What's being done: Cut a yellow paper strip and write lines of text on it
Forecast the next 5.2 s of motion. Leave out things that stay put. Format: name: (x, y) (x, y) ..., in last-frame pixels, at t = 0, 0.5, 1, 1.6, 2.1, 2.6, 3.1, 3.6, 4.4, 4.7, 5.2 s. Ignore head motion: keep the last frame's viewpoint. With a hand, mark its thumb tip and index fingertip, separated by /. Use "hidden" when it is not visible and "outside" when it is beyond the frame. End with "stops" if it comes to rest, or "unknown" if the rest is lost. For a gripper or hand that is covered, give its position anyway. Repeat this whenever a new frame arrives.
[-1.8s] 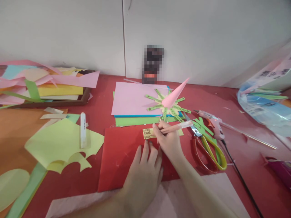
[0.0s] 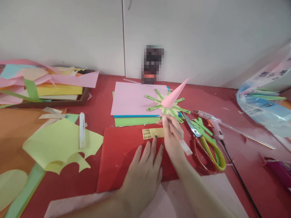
pink pen: (177, 135) (175, 136) (173, 134) (173, 134) (174, 135) (173, 134) (173, 134) (183, 130) (173, 130) stops
right hand: (165, 118)/(162, 119) (163, 119)/(159, 120) (162, 119)/(158, 121) (162, 119)/(158, 120) (162, 119)/(158, 120) (162, 119)/(157, 120) (161, 119)/(157, 120) (166, 119)/(162, 124) (154, 124)/(159, 134) stops

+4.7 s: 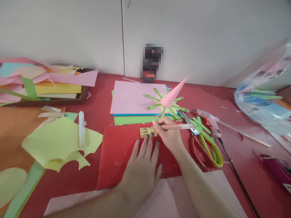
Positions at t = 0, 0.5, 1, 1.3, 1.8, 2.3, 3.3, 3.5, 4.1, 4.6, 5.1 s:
right hand: (154, 122)/(159, 131) (154, 123)/(160, 132) (155, 121)/(160, 130) (156, 121)/(160, 130) (155, 122)/(160, 130) (157, 119)/(162, 127) (157, 120)/(162, 129) (158, 120)/(162, 129) stops

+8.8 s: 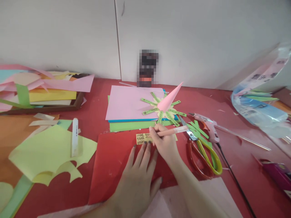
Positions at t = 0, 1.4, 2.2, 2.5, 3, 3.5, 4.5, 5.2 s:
pink pen: (167, 132) (167, 131) (173, 128) (170, 131) (170, 131) (170, 131) stops
right hand: (151, 128)/(157, 138) (152, 129)/(158, 139) (156, 126)/(161, 136) (154, 127)/(159, 137) (153, 128)/(159, 137) (154, 129)/(159, 138) (156, 128)/(160, 138) (157, 129)/(161, 138)

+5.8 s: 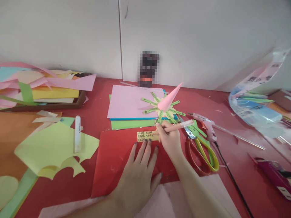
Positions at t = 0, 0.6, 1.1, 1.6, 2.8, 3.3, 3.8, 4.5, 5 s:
pink pen: (173, 128) (174, 128) (174, 128) (175, 128) (176, 129) (169, 133) (166, 133) stops
yellow paper strip: (154, 136) (154, 136) (154, 135) (154, 135) (153, 136) (148, 136) stops
right hand: (158, 124)/(162, 134) (157, 124)/(161, 134) (158, 123)/(161, 134) (158, 123)/(162, 133) (159, 121)/(162, 132) (153, 125)/(157, 136) (149, 128)/(155, 139) stops

